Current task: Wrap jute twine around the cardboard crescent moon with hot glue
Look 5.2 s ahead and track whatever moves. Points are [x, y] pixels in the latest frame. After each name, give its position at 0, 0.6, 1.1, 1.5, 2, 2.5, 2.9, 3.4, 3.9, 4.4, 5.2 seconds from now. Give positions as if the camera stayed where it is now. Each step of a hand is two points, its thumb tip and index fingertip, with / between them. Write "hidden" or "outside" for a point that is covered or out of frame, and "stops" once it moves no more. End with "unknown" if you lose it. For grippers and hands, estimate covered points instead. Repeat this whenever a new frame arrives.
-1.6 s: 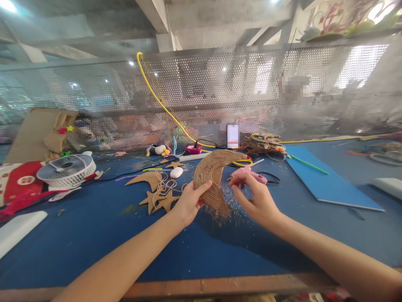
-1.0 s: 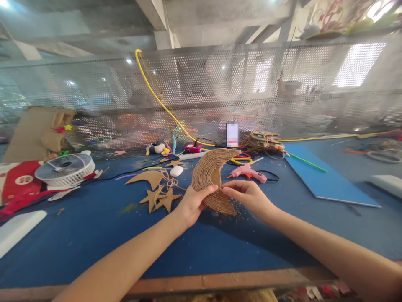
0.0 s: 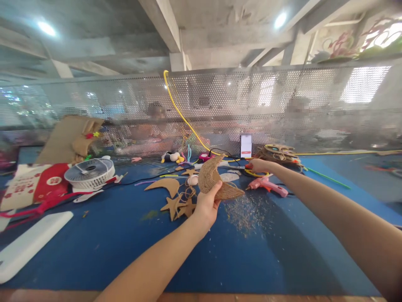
twine-wrapped cardboard crescent moon: [210, 179] [210, 177] [204, 172] [207, 172] [209, 171] [208, 171] [209, 171] [209, 171] [208, 172] [209, 177] [219, 180]
yellow and red handled scissors: [261, 165] [259, 161] [269, 193] [268, 195] [267, 195] [266, 197] [267, 197] [268, 197] [268, 193] [271, 173] [253, 170]
left hand: [221, 182]/[215, 181] [223, 182]/[217, 180] [220, 179]/[213, 175] [224, 180]/[217, 177] [226, 181]/[221, 177] [225, 182]/[222, 178] [226, 182]/[223, 178] [227, 182]/[223, 178] [222, 180]/[218, 177] [217, 177]/[212, 177] [230, 186]/[224, 181]

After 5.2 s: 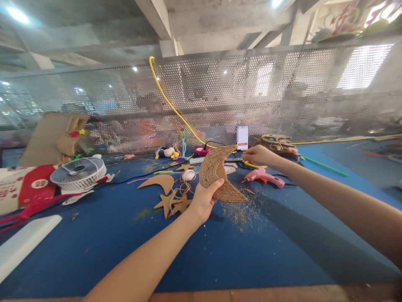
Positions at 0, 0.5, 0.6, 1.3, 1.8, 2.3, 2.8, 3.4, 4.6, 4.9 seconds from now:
twine-wrapped cardboard crescent moon: [214, 174] [223, 178] [223, 177] [224, 178] [224, 178] [225, 179] [228, 180] [225, 179] [233, 187] [239, 200]
left hand: [225, 181]/[219, 175] [234, 185]/[228, 177] [235, 185]/[229, 177] [236, 187]/[230, 177] [236, 188]/[232, 178] [237, 188]/[233, 178] [239, 192]/[235, 181] [237, 189]/[232, 179] [235, 185]/[231, 176] [238, 195]/[238, 189]
right hand: [239, 157]/[242, 162] [251, 194]/[239, 187] [253, 194]/[240, 188] [253, 195]/[242, 188] [254, 194]/[242, 191] [250, 194]/[247, 193] [251, 197]/[256, 200] [253, 187]/[255, 192] [277, 159]/[274, 163] [285, 154]/[281, 165]

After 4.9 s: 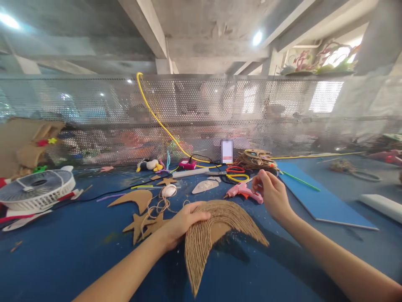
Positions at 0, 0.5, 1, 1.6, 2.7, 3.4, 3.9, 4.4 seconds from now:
twine-wrapped cardboard crescent moon: [215, 221] [225, 244] stops
loose length of jute twine: [161, 208] [161, 208] [211, 211] [208, 209] [219, 178] [189, 188] [183, 187] [182, 187]
left hand: [214, 215]/[217, 208] [215, 221]/[220, 221] [202, 211]/[202, 215] [201, 206]/[203, 206] [185, 189]/[188, 187] [180, 183]/[181, 187] [156, 178]/[151, 185] [159, 174]/[158, 177]
right hand: [259, 171]/[257, 182] [247, 178]/[243, 179] [242, 184]/[243, 189] [196, 184]/[199, 188] [276, 161]/[276, 173] [314, 156]/[308, 171] [343, 173]/[332, 172] [348, 158]/[323, 150]

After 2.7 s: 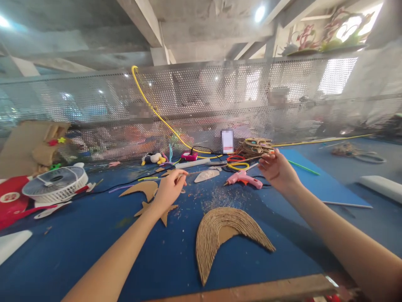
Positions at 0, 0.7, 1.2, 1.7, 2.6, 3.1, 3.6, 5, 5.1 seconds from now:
loose length of jute twine: [217, 166] [189, 176] [183, 176] [182, 176] [214, 191] [183, 178] [208, 192] [216, 201] [216, 202]
left hand: [187, 178]/[189, 176] [181, 173]/[183, 177] [159, 169]/[155, 175] [161, 165]/[161, 168] [216, 203]/[216, 203] [149, 161]/[144, 160] [191, 180]/[190, 173] [216, 202]/[218, 204] [218, 202]/[219, 206]
right hand: [272, 148]/[273, 160] [311, 140]/[304, 156] [340, 156]/[329, 155] [344, 140]/[320, 134] [228, 194]/[217, 189] [238, 181]/[231, 183] [229, 194]/[221, 191] [223, 203]/[220, 205] [222, 205]/[218, 205]

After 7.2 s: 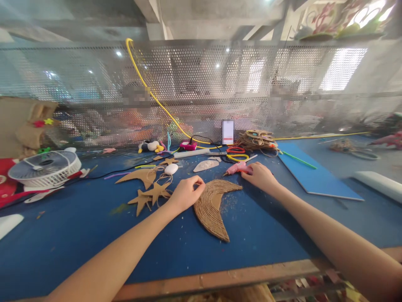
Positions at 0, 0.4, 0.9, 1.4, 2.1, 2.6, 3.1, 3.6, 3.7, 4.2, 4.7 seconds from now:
pink hot glue gun: [241, 168] [240, 168] [245, 153] [241, 156] [231, 168] [228, 171] stops
loose length of jute twine: [203, 183] [204, 185] [210, 188] [168, 197] [165, 183] [166, 188] stops
left hand: [203, 184]/[204, 189] [206, 187]/[205, 191] [210, 190]/[210, 192] [213, 194]/[207, 182] [201, 182]/[198, 188] [203, 187]/[210, 189] [208, 193]/[212, 189] [208, 193]/[212, 189] [207, 193]/[212, 190] [208, 192]/[212, 189] [210, 195]/[211, 189]
right hand: [243, 173]/[248, 175] [243, 173]/[249, 174] [247, 160]/[253, 163] [243, 162]/[247, 167] [235, 178]/[242, 177] [233, 179]/[238, 179] [234, 180]/[235, 178] [236, 180]/[234, 176] [236, 179]/[234, 175] [236, 177]/[236, 174] [239, 175]/[232, 169]

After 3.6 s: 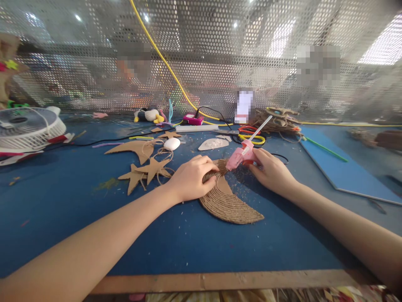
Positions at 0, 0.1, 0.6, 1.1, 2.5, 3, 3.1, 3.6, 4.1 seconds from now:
pink hot glue gun: [241, 155] [242, 155] [243, 154] [243, 156] [253, 148] stops
loose length of jute twine: [164, 166] [164, 166] [164, 165] [164, 165] [167, 171] [168, 172] stops
left hand: [214, 177]/[220, 173] [214, 177]/[220, 173] [215, 176]/[220, 173] [217, 180]/[219, 173] [219, 172]/[222, 159] [228, 178]/[234, 173] [228, 179]/[232, 177] [220, 178]/[224, 178] [219, 179]/[223, 181]
right hand: [249, 164]/[248, 160] [250, 164]/[248, 159] [251, 162]/[250, 158] [256, 160]/[249, 151] [254, 152]/[259, 146] [237, 180]/[235, 177] [237, 179]/[237, 176] [237, 177]/[234, 176] [234, 179]/[230, 179]

